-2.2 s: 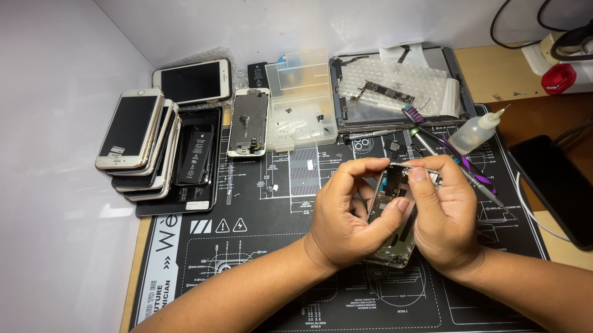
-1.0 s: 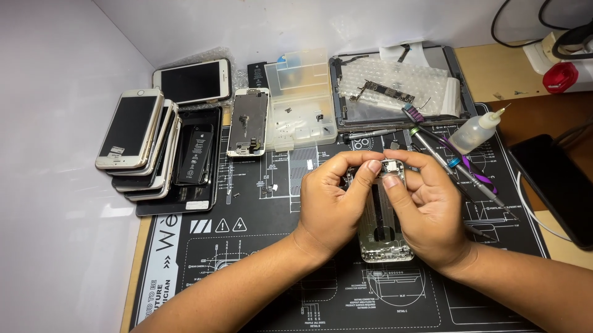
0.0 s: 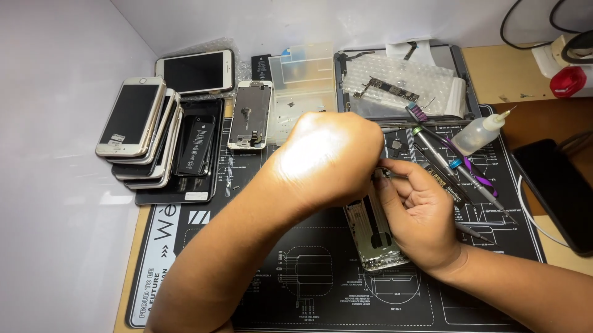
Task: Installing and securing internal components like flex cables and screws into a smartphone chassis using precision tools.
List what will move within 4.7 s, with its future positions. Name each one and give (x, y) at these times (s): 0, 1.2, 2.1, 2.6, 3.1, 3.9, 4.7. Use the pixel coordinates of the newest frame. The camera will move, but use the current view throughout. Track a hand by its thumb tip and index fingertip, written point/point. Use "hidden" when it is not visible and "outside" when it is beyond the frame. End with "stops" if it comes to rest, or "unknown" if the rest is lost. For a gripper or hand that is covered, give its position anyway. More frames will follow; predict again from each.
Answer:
left hand: (362, 172)/(356, 168) (364, 192)/(349, 185) (355, 181)/(366, 176) (363, 181)/(356, 180) (369, 190)/(359, 181) (348, 182)/(338, 181) (341, 188)/(335, 188)
right hand: (382, 185)/(379, 162) (372, 198)/(376, 174) (378, 187)/(389, 172) (385, 189)/(396, 173) (381, 193)/(393, 178) (387, 187)/(398, 169) (376, 192)/(382, 173)

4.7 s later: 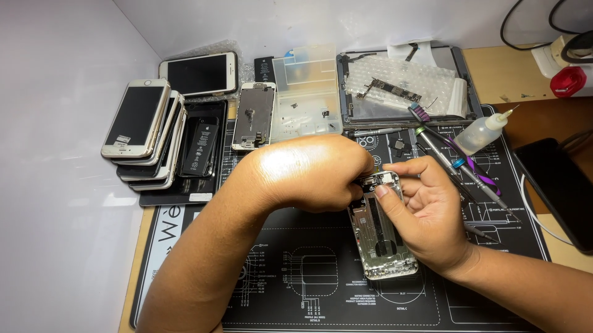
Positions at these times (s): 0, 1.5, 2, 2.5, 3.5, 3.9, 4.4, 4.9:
open silver phone chassis: (380, 227) (374, 232) (374, 232) (376, 232) (380, 218) (377, 213) (380, 219) (380, 220)
left hand: (347, 188)/(340, 188) (348, 209)/(342, 200) (348, 205)/(339, 200) (346, 203)/(341, 201) (361, 170)/(354, 180) (367, 163)/(368, 174) (385, 169)/(370, 178) (386, 163)/(361, 178)
right hand: (381, 191)/(387, 173) (372, 203)/(376, 183) (373, 202)/(377, 181) (377, 201)/(380, 182) (399, 188)/(411, 170) (407, 180)/(414, 167) (402, 180)/(405, 167) (403, 179)/(404, 168)

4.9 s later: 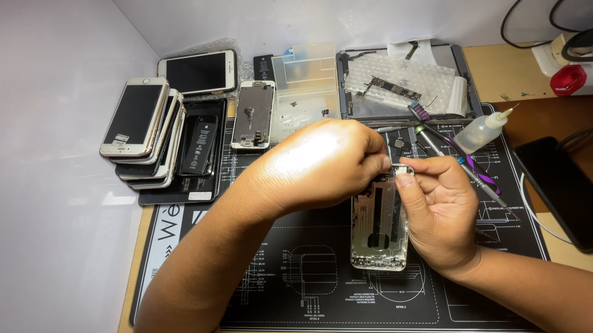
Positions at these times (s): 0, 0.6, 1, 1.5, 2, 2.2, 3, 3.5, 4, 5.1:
open silver phone chassis: (380, 218) (361, 226) (364, 179) (350, 214) (319, 243) (319, 242) (321, 242) (322, 239) (322, 238) (313, 233)
red-capped precision screwdriver: (468, 227) (468, 227) (468, 227) (468, 227) (468, 227) (430, 214) (412, 135) (417, 142) (415, 141) (419, 138)
left hand: (386, 161)/(360, 176) (375, 173)/(347, 179) (385, 191)/(359, 133) (337, 224)/(346, 186) (380, 304)/(389, 242) (379, 296)/(388, 236) (392, 259)/(377, 218) (388, 247)/(372, 211) (389, 250)/(368, 216) (373, 269)/(363, 207)
right hand: (403, 177)/(404, 167) (387, 188)/(391, 178) (397, 168)/(411, 155) (415, 138)/(407, 163) (445, 224)/(465, 211) (441, 218)/(449, 213) (408, 141)/(422, 124) (410, 145)/(463, 103) (408, 144)/(445, 109) (419, 135)/(446, 104)

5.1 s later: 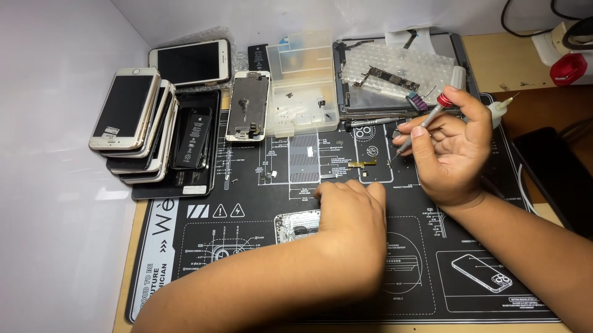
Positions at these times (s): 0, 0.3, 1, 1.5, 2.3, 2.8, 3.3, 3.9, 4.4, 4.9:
red-capped precision screwdriver: (420, 128) (424, 126) (429, 126) (419, 128) (410, 135) (416, 133) (414, 136) (414, 135) (414, 136) (424, 130)
left hand: (371, 262)/(361, 200) (367, 273)/(363, 206) (424, 257)/(409, 241) (442, 263)/(436, 243) (443, 261)/(438, 245) (441, 259)/(437, 247) (440, 259)/(438, 244) (440, 265)/(435, 240) stops
right hand: (418, 126)/(446, 93) (423, 125)/(447, 93) (424, 126)/(444, 94) (415, 128)/(430, 93) (404, 130)/(418, 98) (411, 128)/(426, 95) (412, 129)/(428, 98) (412, 128)/(426, 99) (410, 128)/(427, 100) (422, 119)/(440, 94)

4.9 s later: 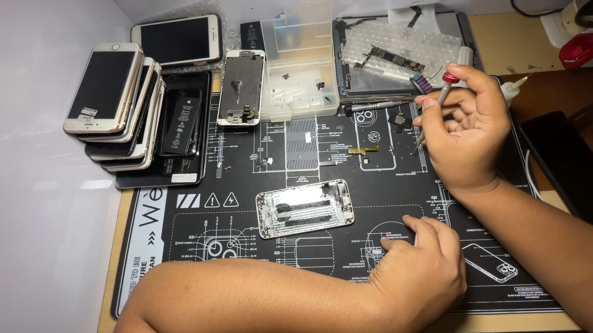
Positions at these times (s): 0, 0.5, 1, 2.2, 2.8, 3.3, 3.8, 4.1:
red-capped precision screwdriver: (435, 109) (434, 108) (432, 109) (431, 110) (395, 142) (366, 178) stops
left hand: (444, 254)/(440, 229) (444, 254)/(439, 230) (443, 254)/(440, 229) (445, 255)/(440, 229) (444, 256)/(436, 226) (451, 269)/(442, 251) stops
right hand: (429, 100)/(451, 71) (428, 99)/(449, 69) (425, 99)/(451, 69) (427, 97)/(453, 68) (392, 145)/(420, 108) (370, 189)/(383, 154) (366, 186)/(378, 152) (366, 186)/(376, 152)

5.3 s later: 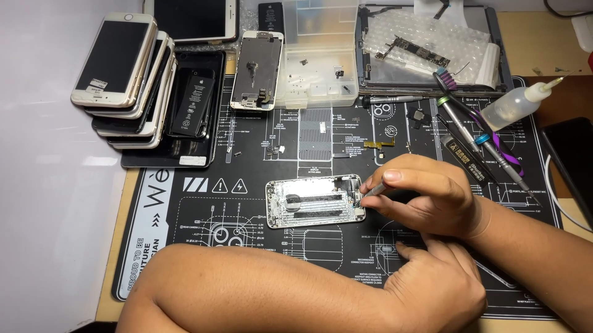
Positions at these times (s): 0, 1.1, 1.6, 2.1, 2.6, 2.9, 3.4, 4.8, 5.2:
red-capped precision screwdriver: (375, 190) (376, 200) (378, 199) (388, 185) (385, 191) (382, 193) (559, 91) (420, 154) (399, 165)
left hand: (459, 270)/(447, 246) (392, 260)/(379, 242) (392, 262)/(379, 241) (392, 261)/(382, 239) (397, 262)/(385, 240) (396, 261)/(384, 245) (396, 257)/(385, 236) (403, 255)/(387, 236) (404, 254)/(387, 236)
right hand: (364, 206)/(391, 177) (375, 215)/(391, 199) (374, 214)/(394, 195) (376, 198)/(408, 173) (382, 211)/(408, 182) (382, 204)/(402, 186) (500, 114)/outside (406, 170)/(458, 136) (388, 181)/(426, 145)

